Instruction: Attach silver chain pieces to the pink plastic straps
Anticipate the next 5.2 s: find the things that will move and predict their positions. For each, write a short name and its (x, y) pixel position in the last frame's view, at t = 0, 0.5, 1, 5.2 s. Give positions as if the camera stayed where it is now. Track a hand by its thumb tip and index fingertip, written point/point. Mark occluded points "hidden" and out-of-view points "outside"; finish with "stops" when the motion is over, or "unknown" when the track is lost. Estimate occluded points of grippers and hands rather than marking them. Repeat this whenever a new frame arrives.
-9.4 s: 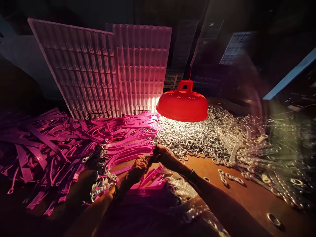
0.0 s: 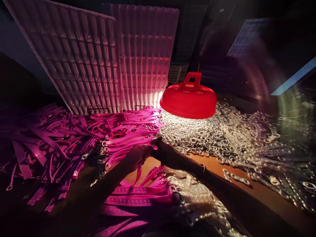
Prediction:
pink plastic strap: (139, 171) (117, 193) (120, 207) (156, 154)
silver chain piece: (154, 145) (165, 206) (167, 220) hidden
left hand: (153, 147)/(149, 153) (168, 214)/(161, 224) (166, 233)/outside (160, 157)/(158, 158)
right hand: (151, 151)/(151, 147) (172, 234)/(164, 215) outside/(162, 227) (165, 145)/(163, 142)

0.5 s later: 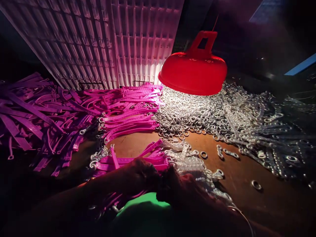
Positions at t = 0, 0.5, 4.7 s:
pink plastic strap: (116, 161) (119, 173) (155, 130)
silver chain piece: (161, 172) (162, 183) hidden
left hand: (164, 178)/(157, 185) (162, 191)/(160, 200) (159, 132)/(157, 133)
right hand: (166, 192)/(160, 179) (163, 195)/(158, 187) (164, 121)/(163, 118)

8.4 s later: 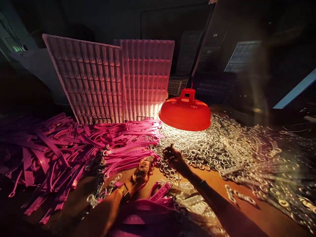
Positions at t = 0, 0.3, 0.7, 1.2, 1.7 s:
pink plastic strap: hidden hidden hidden (142, 188) (122, 204)
silver chain piece: (164, 152) (160, 157) (161, 159) (158, 162) (168, 220)
right hand: (166, 148)/(167, 153) (161, 154)/(164, 160) (162, 159)/(163, 164) (158, 166)/(159, 166) outside/(168, 233)

